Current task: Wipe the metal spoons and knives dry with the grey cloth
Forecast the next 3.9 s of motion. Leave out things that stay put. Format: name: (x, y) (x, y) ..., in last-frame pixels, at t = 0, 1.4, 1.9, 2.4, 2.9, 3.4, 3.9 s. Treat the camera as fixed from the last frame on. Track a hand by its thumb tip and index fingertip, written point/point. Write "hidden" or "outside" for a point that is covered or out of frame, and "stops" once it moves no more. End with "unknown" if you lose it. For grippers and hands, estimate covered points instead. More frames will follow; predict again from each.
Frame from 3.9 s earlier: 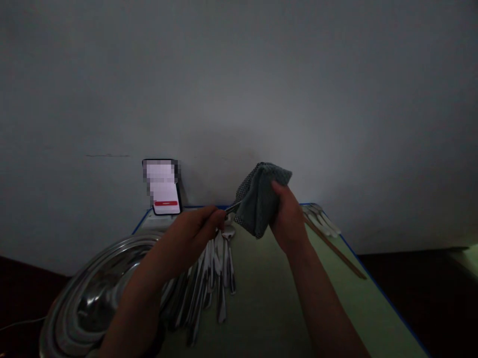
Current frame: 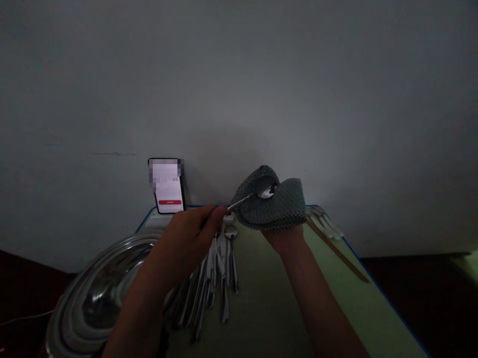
grey cloth: hidden (250, 198) (256, 195) (279, 190) (278, 189) (287, 217) (289, 241)
large metal spoon: (241, 201) (235, 205) (239, 212) (261, 225) (254, 207) (255, 205) (256, 224)
left hand: (226, 210)/(218, 233) (225, 215)/(220, 235) (237, 223)/(233, 235) (240, 249)/(240, 258) (236, 227)/(232, 238) (217, 209)/(215, 217) (221, 223)/(213, 230)

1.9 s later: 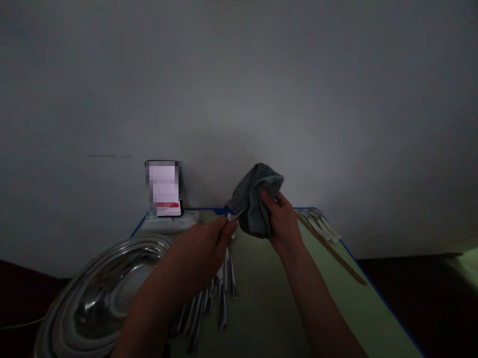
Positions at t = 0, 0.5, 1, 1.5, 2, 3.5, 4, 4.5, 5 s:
grey cloth: (255, 199) (278, 194) (277, 193) (286, 221) (288, 245) (253, 212) (272, 279) (281, 269) (271, 267)
large metal spoon: (238, 216) (260, 229) (253, 211) (254, 209) (255, 228) (251, 198) (242, 250) (241, 244) (245, 241)
left hand: (236, 227)/(232, 239) (239, 254)/(238, 263) (235, 232)/(231, 243) (216, 214)/(214, 221) (220, 227)/(212, 234) (228, 241)/(222, 253) (224, 255)/(231, 208) (218, 243)/(217, 208) (233, 240)/(229, 211)
right hand: (262, 190)/(260, 187) (286, 183)/(280, 181) (285, 182)/(282, 178) (281, 215)/(276, 210) (282, 239)/(279, 241) (255, 194)/(247, 194) (254, 269)/(234, 262) (263, 264)/(250, 256) (261, 269)/(250, 262)

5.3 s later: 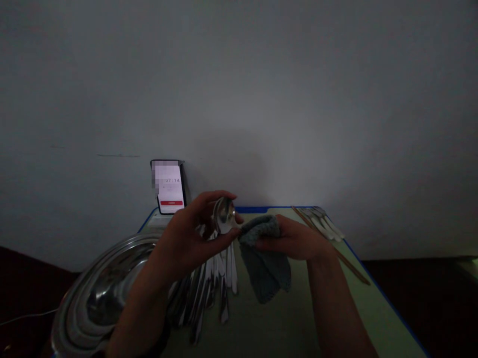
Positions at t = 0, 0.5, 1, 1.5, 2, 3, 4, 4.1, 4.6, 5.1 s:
grey cloth: (264, 258) (283, 248) (271, 223) (274, 218) (259, 228) (257, 258) (264, 209) (264, 209) (250, 219) (257, 205)
large metal spoon: (241, 229) (208, 209) (210, 208) (215, 211) (219, 213) (222, 206) (228, 204) (231, 206) (230, 214) (232, 216)
left hand: (237, 232)/(235, 199) (201, 201)/(189, 179) (204, 197)/(197, 192) (209, 201)/(203, 195) (216, 202)/(210, 193) (219, 196)/(220, 195) (225, 211)/(224, 226) (227, 213)/(225, 230) (234, 224)/(231, 236) (235, 225)/(235, 237)
right hand: (253, 249)/(242, 246) (270, 238)/(261, 234) (280, 199)/(265, 208) (275, 202)/(268, 198) (268, 222)/(248, 210) (245, 233)/(241, 236) (279, 187)/(268, 186) (279, 186)/(268, 187) (254, 201)/(250, 193) (268, 186)/(264, 185)

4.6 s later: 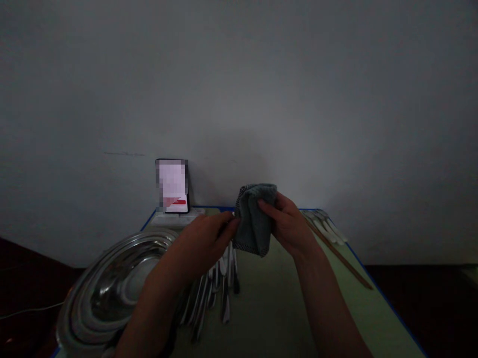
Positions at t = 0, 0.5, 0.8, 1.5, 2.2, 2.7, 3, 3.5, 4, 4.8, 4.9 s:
grey cloth: (254, 219) (261, 205) (259, 205) (277, 202) (263, 204) (256, 210) (273, 204) (268, 229) (258, 208) (272, 214) (274, 221)
large metal spoon: (234, 214) (236, 215) (240, 215) (252, 215) (258, 203) (257, 200) (250, 221) (245, 218) (246, 216) stops
left hand: (238, 224)/(235, 236) (239, 225)/(238, 237) (242, 226)/(245, 231) (229, 241)/(240, 253) (236, 239)/(239, 254) (240, 238)/(239, 252) (233, 244)/(226, 259) (226, 226)/(221, 238) (235, 224)/(240, 229) (225, 233)/(230, 237) (224, 232)/(230, 236)
right hand: (259, 201)/(255, 193) (273, 187)/(268, 186) (269, 189)/(264, 189) (285, 185)/(283, 182) (270, 188)/(268, 186) (264, 190)/(261, 189) (282, 187)/(281, 183) (265, 209)/(263, 206) (271, 188)/(263, 187) (273, 200)/(270, 187) (274, 205)/(268, 193)

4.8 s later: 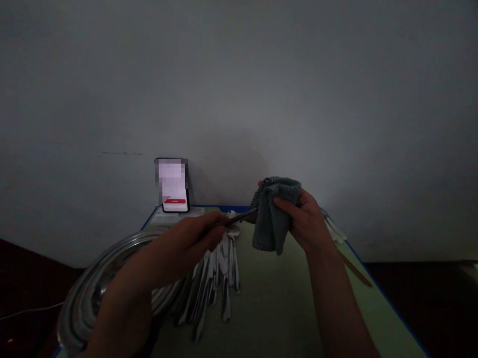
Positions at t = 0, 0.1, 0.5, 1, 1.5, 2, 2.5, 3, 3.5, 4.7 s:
grey cloth: (273, 213) (275, 220) (266, 206) (262, 215) (259, 210) (244, 258) (266, 253) (267, 248) (267, 248) (270, 234)
large metal spoon: (249, 212) (249, 215) (244, 219) (243, 211) (262, 195) (212, 217) (231, 218) (304, 230) (308, 229) (312, 230)
left hand: (226, 231)/(231, 236) (225, 231)/(231, 235) (236, 230)/(244, 230) (227, 226)/(223, 239) (230, 218)/(230, 236) (201, 184)/(209, 187) (221, 190)/(229, 190) (258, 233)/(260, 227) (253, 249)/(251, 237) (237, 260)/(236, 244)
right hand: (274, 199)/(271, 185) (275, 203)/(269, 191) (281, 188)/(267, 196) (268, 194)/(260, 191) (265, 191)/(256, 194) (230, 238)/(220, 241) (249, 253)/(234, 231) (307, 232)/(301, 230) (309, 234)/(305, 223) (284, 236)/(278, 231)

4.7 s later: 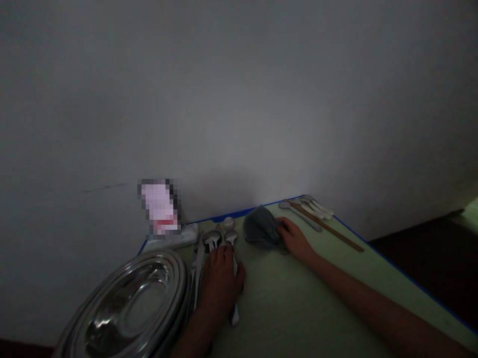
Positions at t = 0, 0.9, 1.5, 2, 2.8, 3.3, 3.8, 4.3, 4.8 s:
grey cloth: (262, 228) (275, 240) (273, 241) (277, 235) (266, 233) (260, 235) (261, 242) (261, 230) (260, 232)
small metal spoon: (234, 259) (239, 253) (242, 244) (238, 231) (240, 246) (246, 247) (248, 248) (257, 251) (258, 251)
left hand: (237, 262)/(234, 248) (239, 262)/(236, 262) (232, 257)/(234, 258) (249, 239)/(244, 232) (243, 253)/(246, 251) (250, 253)/(255, 260) (251, 255)/(254, 269) (259, 262)/(264, 271) (259, 262)/(266, 272)
right hand: (276, 226)/(271, 224) (279, 215)/(273, 219) (275, 221)/(274, 221) (279, 218)/(277, 219) (275, 229)/(273, 224) (266, 236)/(265, 234) (271, 227)/(270, 234) (265, 229)/(264, 224) (268, 229)/(265, 227)

